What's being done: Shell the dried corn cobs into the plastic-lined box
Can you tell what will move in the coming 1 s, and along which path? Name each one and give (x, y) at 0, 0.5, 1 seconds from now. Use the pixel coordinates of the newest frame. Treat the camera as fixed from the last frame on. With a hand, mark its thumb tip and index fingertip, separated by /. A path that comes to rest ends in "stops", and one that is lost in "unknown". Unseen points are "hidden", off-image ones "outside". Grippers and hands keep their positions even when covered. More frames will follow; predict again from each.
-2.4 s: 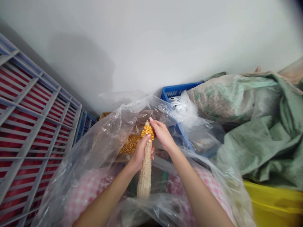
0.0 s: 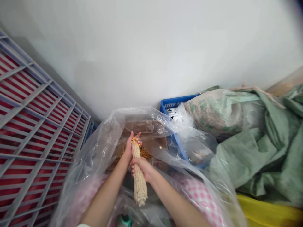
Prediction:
mostly shelled corn cob: (138, 172) (140, 165) (139, 169)
left hand: (132, 132)/(140, 134) (128, 137)/(132, 140) (131, 134)/(133, 141)
right hand: (132, 165)/(132, 164) (133, 158)/(134, 158) (132, 169)/(134, 164)

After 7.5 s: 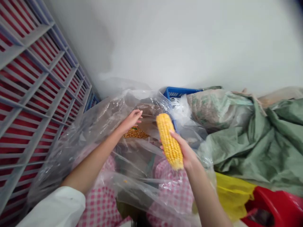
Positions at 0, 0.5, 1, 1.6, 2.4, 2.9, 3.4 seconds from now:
full yellow corn cob: hidden (138, 128) (140, 128) (139, 127) (125, 116) (124, 111) (121, 108)
clear plastic liner: (133, 151) (133, 151) (136, 150) (136, 149) (135, 147) stops
left hand: (143, 113)/(144, 114) (141, 112)/(136, 112) (143, 112)/(137, 110) (144, 112)/(137, 110) (132, 102)/(122, 96) (129, 99)/(120, 94) (120, 93)/(112, 91)

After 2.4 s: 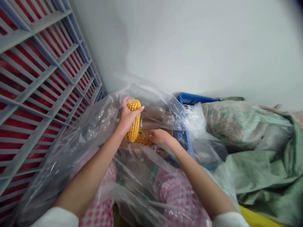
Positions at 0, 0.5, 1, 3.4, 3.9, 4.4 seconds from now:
full yellow corn cob: (134, 121) (134, 117) (130, 113) (130, 118) (131, 121) (134, 121)
left hand: (143, 107)/(133, 99) (141, 103)/(132, 96) (132, 96)/(122, 92) (130, 101)/(121, 98) (132, 103)/(125, 100) (134, 103)/(128, 100)
right hand: (151, 138)/(149, 137) (134, 126)/(135, 124) (140, 118)/(135, 119) unknown

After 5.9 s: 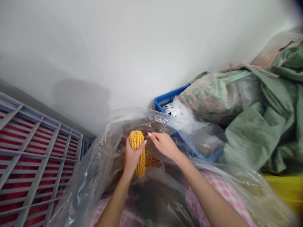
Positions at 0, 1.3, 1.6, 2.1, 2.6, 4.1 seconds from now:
full yellow corn cob: (139, 153) (133, 158) (137, 162) (136, 166) (134, 166) (134, 174)
small green-handled tool: hidden (157, 136) (152, 140) (154, 142) (149, 140) hidden
left hand: (145, 141)/(137, 136) (146, 155)/(142, 141) (151, 160)/(147, 142) (148, 161)/(147, 144) (145, 155)/(145, 142) (144, 152)/(147, 150)
right hand: (149, 134)/(147, 140) (150, 137)/(150, 136) (142, 144)/(146, 144) (145, 147)/(145, 148) (144, 141)/(144, 146) (145, 136)/(148, 147)

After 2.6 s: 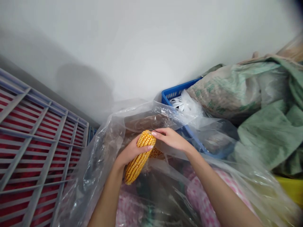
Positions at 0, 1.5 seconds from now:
full yellow corn cob: (140, 156) (140, 164)
left hand: (152, 146)/(151, 134) (151, 144)/(153, 142)

